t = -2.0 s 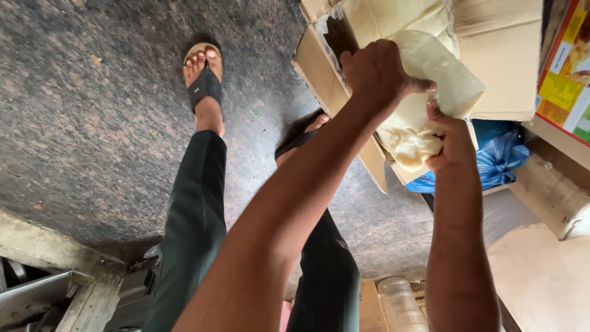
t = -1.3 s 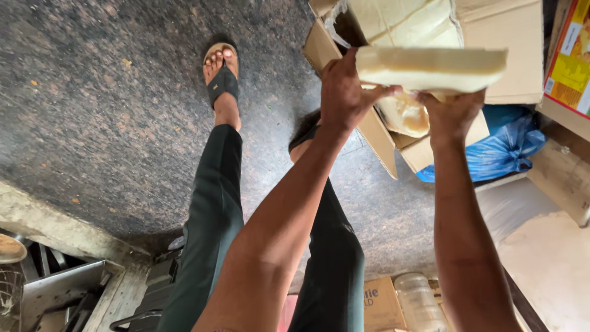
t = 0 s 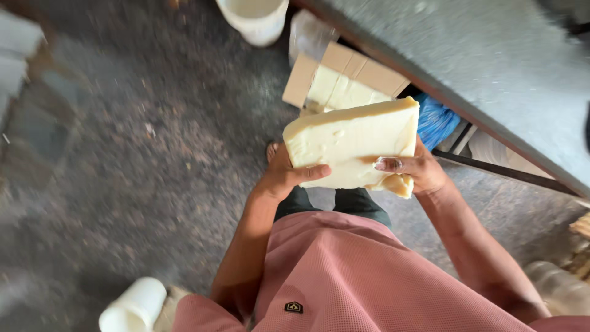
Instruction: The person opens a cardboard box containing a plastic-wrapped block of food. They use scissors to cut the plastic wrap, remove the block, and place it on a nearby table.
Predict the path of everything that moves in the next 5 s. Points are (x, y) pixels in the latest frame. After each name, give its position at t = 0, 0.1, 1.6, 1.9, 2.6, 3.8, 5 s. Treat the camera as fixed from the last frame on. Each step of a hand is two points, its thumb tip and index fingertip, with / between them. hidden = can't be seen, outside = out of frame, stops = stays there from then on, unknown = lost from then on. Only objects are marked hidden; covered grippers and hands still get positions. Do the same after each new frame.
large pale butter slab: (354, 146) (373, 152) outside outside hidden hidden hidden
flat squarish butter piece: hidden hidden (485, 42) (525, 25) outside outside hidden
left hand: (327, 172)/(324, 132) (345, 180)/(343, 133) (467, 47)/(448, 36) (509, 31)/(489, 19) outside (279, 54)/(241, 51) (294, 112)/(285, 115)
right hand: (381, 167)/(374, 119) (403, 175)/(396, 121) outside outside unknown

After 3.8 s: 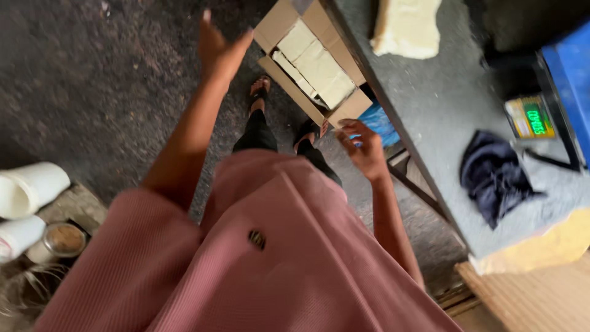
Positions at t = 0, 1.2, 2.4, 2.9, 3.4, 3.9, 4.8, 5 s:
lumpy butter chunk: hidden (275, 60) (275, 62) (274, 55) (280, 60) (280, 66) (302, 69) (303, 72)
left hand: (251, 31)/(210, 4) (263, 95)/(256, 92) (263, 92)/(259, 94) (260, 91)/(257, 93) (258, 91)/(255, 94) (259, 95)/(258, 98) (258, 101)/(255, 104) (260, 101)/(257, 103)
right hand: (345, 133)/(346, 123) (271, 66)/(278, 56) (277, 66)/(282, 61) (267, 57)/(273, 57) (281, 64)/(285, 55) (286, 78)/(282, 67) (305, 83)/(302, 61) (309, 81)/(303, 62)

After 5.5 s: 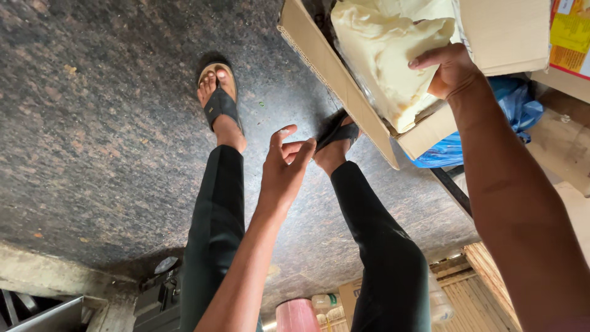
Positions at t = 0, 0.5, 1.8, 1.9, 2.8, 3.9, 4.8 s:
lumpy butter chunk: (395, 63) (408, 71) (353, 22) (346, 21) (372, 3) outside hidden
open cardboard box: (410, 65) (410, 65) (399, 48) (400, 50) (386, 49) (374, 75) (374, 75)
left hand: (312, 142)/(293, 127) (346, 54)/(335, 34) (325, 40)/(331, 41) (326, 39)/(331, 42) (322, 38)/(329, 45) outside unknown
right hand: (415, 67)/(409, 28) (427, 98)/(427, 56) (347, 50)/(361, 14) (348, 46)/(357, 11) (385, 30)/outside outside unknown

